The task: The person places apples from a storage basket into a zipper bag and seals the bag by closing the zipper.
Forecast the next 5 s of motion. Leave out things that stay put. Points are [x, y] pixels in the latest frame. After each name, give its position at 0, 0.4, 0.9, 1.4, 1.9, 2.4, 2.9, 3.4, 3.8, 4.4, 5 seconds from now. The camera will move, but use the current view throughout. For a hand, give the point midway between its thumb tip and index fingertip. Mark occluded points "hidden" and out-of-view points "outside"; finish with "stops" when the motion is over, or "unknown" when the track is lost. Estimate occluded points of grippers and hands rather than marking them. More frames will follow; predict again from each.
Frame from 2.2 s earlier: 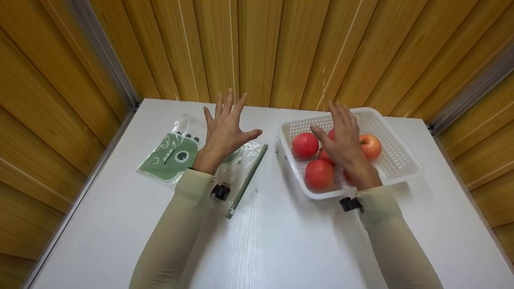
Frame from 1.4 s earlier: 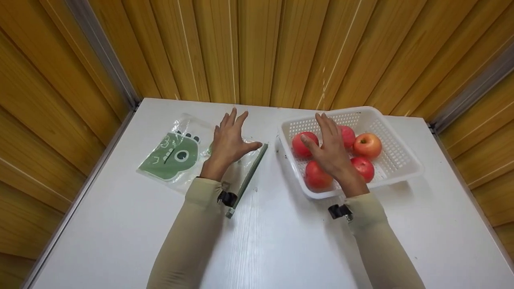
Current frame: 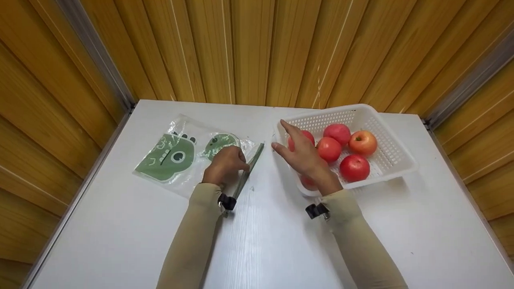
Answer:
clear zipper bag with green dinosaur print: [198, 159] [198, 158] [198, 156] [197, 154] [197, 153] [197, 152] [196, 150] [201, 149] [202, 148] [216, 141] [216, 140]
left hand: [250, 170] [245, 169] [246, 157] [245, 151] [244, 147] [243, 142] [242, 137] [251, 139] [245, 137] [222, 124] [190, 119]
right hand: [280, 136] [277, 138] [275, 140] [274, 140] [262, 139] [257, 137] [252, 132] [253, 132] [254, 129] [258, 129] [271, 128]

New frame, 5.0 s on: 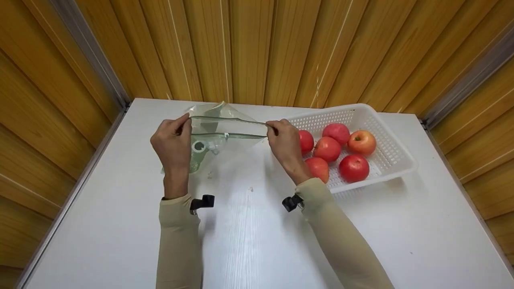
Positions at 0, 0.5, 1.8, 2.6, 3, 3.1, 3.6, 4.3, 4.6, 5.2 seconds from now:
clear zipper bag with green dinosaur print: [217, 139] [220, 139] [222, 139] [223, 147] [226, 155] [226, 155] [226, 154] [226, 158] [226, 157] [224, 149]
left hand: [192, 119] [197, 121] [192, 121] [214, 128] [223, 130] [223, 130] [224, 131] [226, 134] [228, 133] [222, 128]
right hand: [271, 128] [280, 130] [275, 131] [275, 136] [261, 133] [260, 134] [269, 126] [268, 125] [268, 121] [263, 132]

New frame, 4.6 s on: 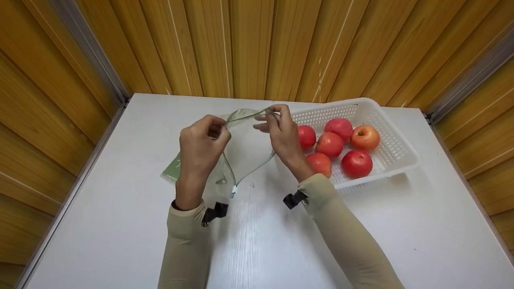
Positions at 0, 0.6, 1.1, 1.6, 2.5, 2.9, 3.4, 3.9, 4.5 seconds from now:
clear zipper bag with green dinosaur print: [226, 153] [224, 145] [227, 142] [227, 143] stops
red apple: [319, 165] [319, 165] [319, 165] [319, 165] [319, 165] [316, 168] [316, 166] [314, 165] [307, 149]
right hand: [270, 116] [265, 127] [271, 126] [272, 130] [316, 159] [318, 167] [316, 168] [316, 166] [312, 150]

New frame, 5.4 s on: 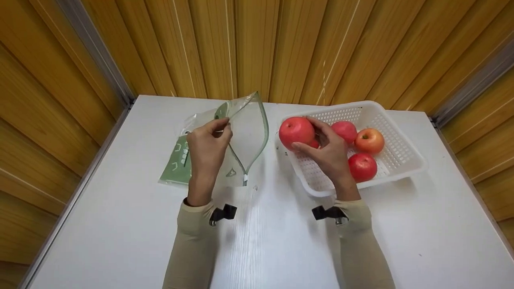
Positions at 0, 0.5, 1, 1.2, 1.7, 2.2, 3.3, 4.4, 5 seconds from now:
clear zipper bag with green dinosaur print: [226, 146] [227, 146] [229, 147] [230, 149] [231, 154] [230, 155] [232, 151] [236, 146] [241, 148]
red apple: [296, 133] [294, 123] [274, 129] [265, 133] [258, 140] [255, 144] [241, 162] [217, 158] [234, 143]
left hand: [232, 125] [233, 125] [235, 125] [237, 125] [238, 125] [236, 125] [227, 122] [214, 116] [232, 123]
right hand: [305, 133] [303, 123] [283, 128] [273, 132] [262, 140] [259, 144] [284, 132] [286, 134] [286, 137]

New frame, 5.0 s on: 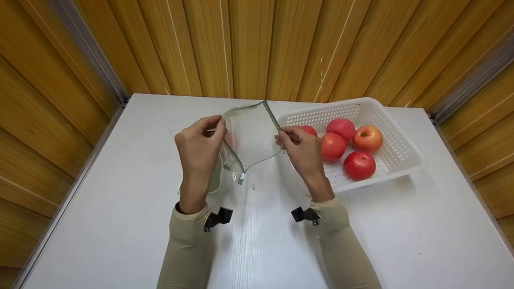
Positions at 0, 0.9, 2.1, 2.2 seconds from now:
right hand: [283, 135] [311, 132] [332, 142] unknown

